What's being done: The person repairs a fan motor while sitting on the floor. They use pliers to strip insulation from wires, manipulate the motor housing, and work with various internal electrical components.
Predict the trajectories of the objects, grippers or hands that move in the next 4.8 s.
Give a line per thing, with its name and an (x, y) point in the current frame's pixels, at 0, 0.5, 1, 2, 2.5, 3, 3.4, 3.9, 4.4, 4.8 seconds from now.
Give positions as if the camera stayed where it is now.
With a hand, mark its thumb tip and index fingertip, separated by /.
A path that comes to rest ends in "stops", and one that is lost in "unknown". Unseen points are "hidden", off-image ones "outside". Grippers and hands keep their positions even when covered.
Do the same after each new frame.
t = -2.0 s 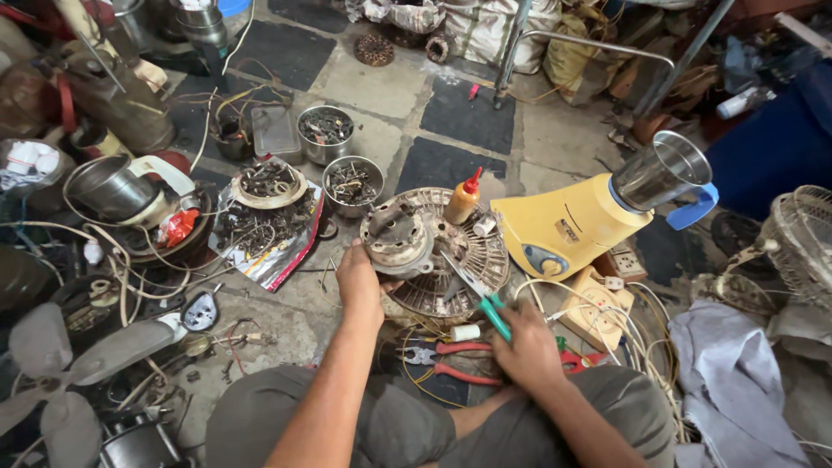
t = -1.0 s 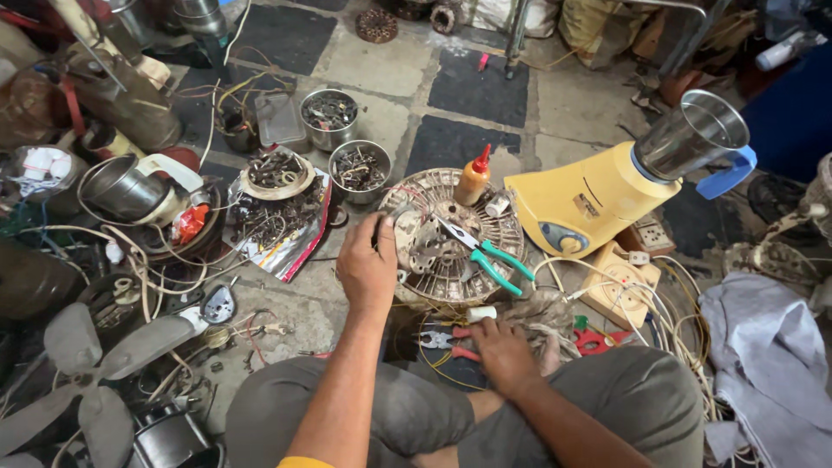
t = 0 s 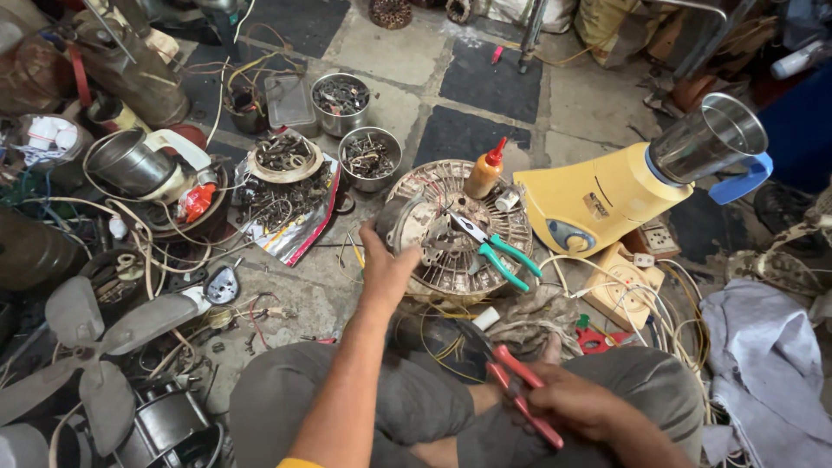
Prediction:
red-handled combination pliers: (504, 368) (529, 312) (488, 236) (497, 242) (493, 252) (488, 242) (492, 244) (482, 237) stops
left hand: (415, 247)/(381, 216) (435, 237)/(371, 210) (436, 234)/(375, 203) (445, 232)/(377, 204) (443, 234)/(380, 200) (443, 232)/(378, 202) (443, 236)/(379, 201) (440, 234)/(377, 204) (443, 235)/(380, 199) (439, 230)/(377, 201)
right hand: (530, 405)/(509, 387) (551, 366)/(535, 315) (542, 266)/(506, 229) (547, 282)/(514, 242) (538, 298)/(502, 251) (537, 281)/(503, 242) (541, 290)/(509, 248) (528, 266)/(514, 232) (547, 292)/(528, 248) (537, 278)/(523, 241)

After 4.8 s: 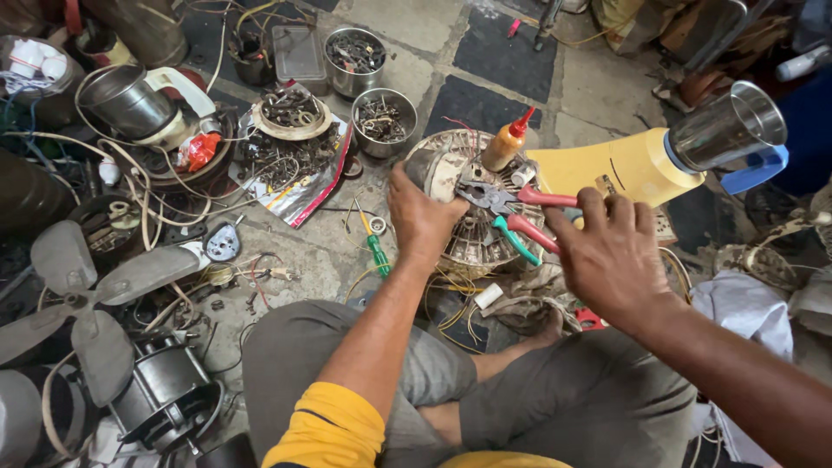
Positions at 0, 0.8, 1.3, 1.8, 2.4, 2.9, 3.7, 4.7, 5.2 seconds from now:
round metal fan motor: (437, 175) (441, 174) (436, 173) (434, 171) (434, 172) (444, 178) (444, 185) (437, 196) (441, 201)
red-handled combination pliers: (516, 208) (524, 210) (515, 193) (514, 196) (515, 197) (571, 222) (561, 229) (519, 212) (526, 209)
left hand: (463, 195)/(402, 160) (468, 199)/(408, 157) (462, 193)/(403, 157) (464, 192)/(405, 156) (464, 192)/(405, 156) (472, 203)/(407, 149) (462, 211)/(417, 153) (451, 241)/(423, 154) (443, 241)/(425, 161)
right hand: (566, 247)/(555, 209) (576, 259)/(558, 216) (581, 227)/(573, 199) (571, 237)/(565, 203) (577, 236)/(576, 204) (590, 284)/(582, 226) (586, 283)/(577, 233) (528, 249)/(528, 214) (475, 201)/(487, 197)

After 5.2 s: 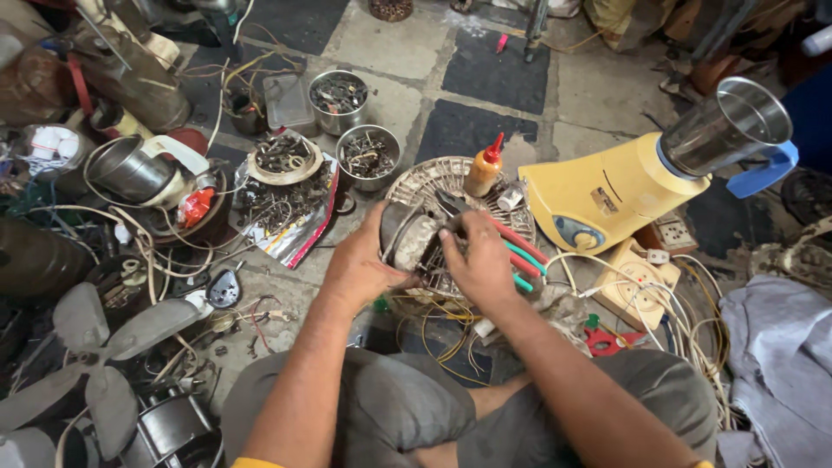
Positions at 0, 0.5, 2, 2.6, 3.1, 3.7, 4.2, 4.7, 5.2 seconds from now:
round metal fan motor: (410, 238) (428, 236) (439, 239) (458, 249) (407, 221) stops
red-handled combination pliers: (501, 235) (478, 218) (541, 226) (524, 201) (515, 240) (466, 230) stops
left hand: (416, 278)/(390, 200) (421, 284)/(413, 205) (423, 291)/(435, 227) (444, 288)/(459, 247) (420, 262)/(368, 204) stops
right hand: (448, 233)/(459, 227) (495, 240)/(505, 211) (580, 271)/(571, 197) (581, 227)/(562, 162) (543, 270)/(542, 221) (455, 222)/(463, 211) (447, 229)/(454, 211) (439, 234)/(456, 209) (451, 225)/(455, 210)

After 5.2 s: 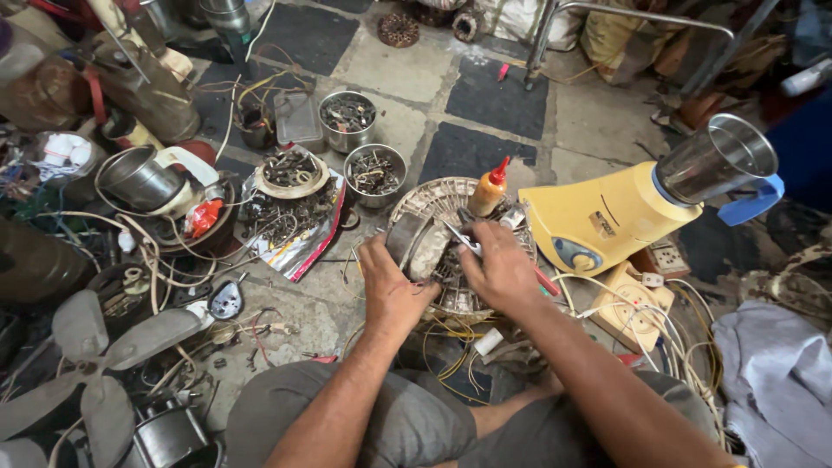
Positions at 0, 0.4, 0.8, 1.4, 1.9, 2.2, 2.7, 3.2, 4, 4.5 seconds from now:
red-handled combination pliers: (541, 277) (541, 277) (541, 277) (541, 277) (541, 277) (541, 277) (541, 277) (541, 277) (496, 247) (488, 255)
left hand: (434, 281)/(385, 231) (377, 247)/(372, 227) (384, 224)/(393, 225) (384, 226)/(390, 227) (383, 220)/(395, 223) (393, 225)/(398, 229) (388, 213)/(377, 221) (426, 230)/(400, 204) (432, 253)/(402, 207) (436, 253)/(403, 210)
right hand: (464, 248)/(468, 234) (466, 243)/(473, 243) (473, 244)/(476, 248) (464, 248)/(470, 243) (444, 255)/(458, 233) (443, 254)/(458, 235) (452, 251)/(460, 231) (453, 242)/(459, 235) (513, 267)/(526, 258) (543, 293)/(516, 254)

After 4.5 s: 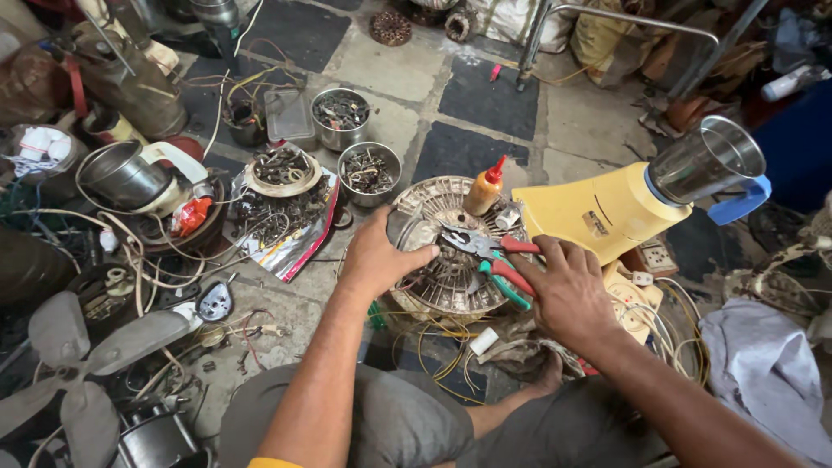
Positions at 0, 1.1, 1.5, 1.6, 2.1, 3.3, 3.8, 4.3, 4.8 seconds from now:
red-handled combination pliers: (498, 254) (496, 269) (498, 267) (492, 268) (497, 268) (498, 271) (499, 266) (504, 271) (498, 277)
left hand: (434, 252)/(400, 207) (434, 253)/(393, 208) (434, 254)/(395, 210) (434, 254)/(395, 210) (435, 254)/(396, 208) (435, 256)/(398, 209) (435, 255)/(398, 205) (396, 223)/(370, 200) (373, 225)/(384, 213)
right hand: (539, 292)/(513, 253) (536, 306)/(500, 257) (542, 307)/(507, 259) (537, 306)/(499, 256) (540, 310)/(512, 270) (542, 314)/(512, 268) (545, 298)/(533, 273) (541, 313)/(523, 277) (538, 313)/(520, 277)

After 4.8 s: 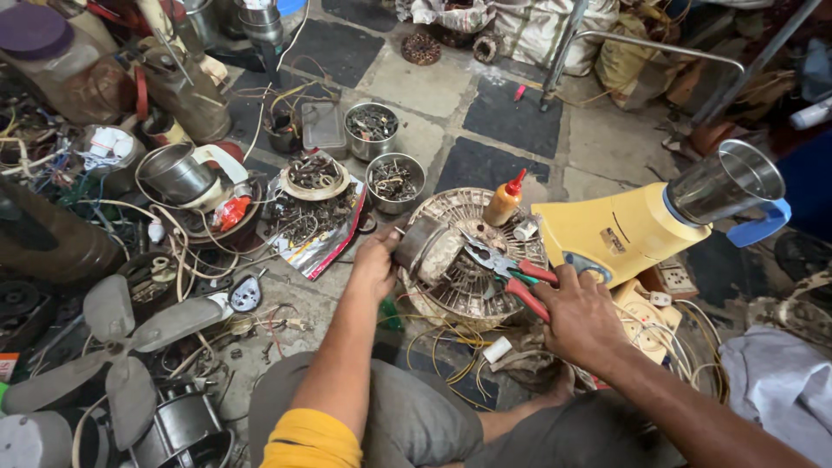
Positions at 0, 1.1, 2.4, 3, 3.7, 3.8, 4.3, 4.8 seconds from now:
red-handled combination pliers: (515, 273) (510, 272) (501, 277) (502, 284) (505, 277) (500, 275) (497, 296) (488, 296)
left hand: (397, 229)/(408, 219) (388, 214)/(398, 228) (397, 203)/(407, 234) (396, 207)/(408, 227) (397, 207)/(404, 234) (395, 207)/(404, 232) (399, 207)/(405, 237) (398, 207)/(403, 239)
right hand: (553, 321)/(536, 285) (540, 316)/(531, 282) (537, 309)/(530, 287) (536, 328)/(520, 286) (538, 324)/(526, 287) (536, 321)/(524, 284) (531, 337)/(509, 297) (521, 336)/(500, 297)

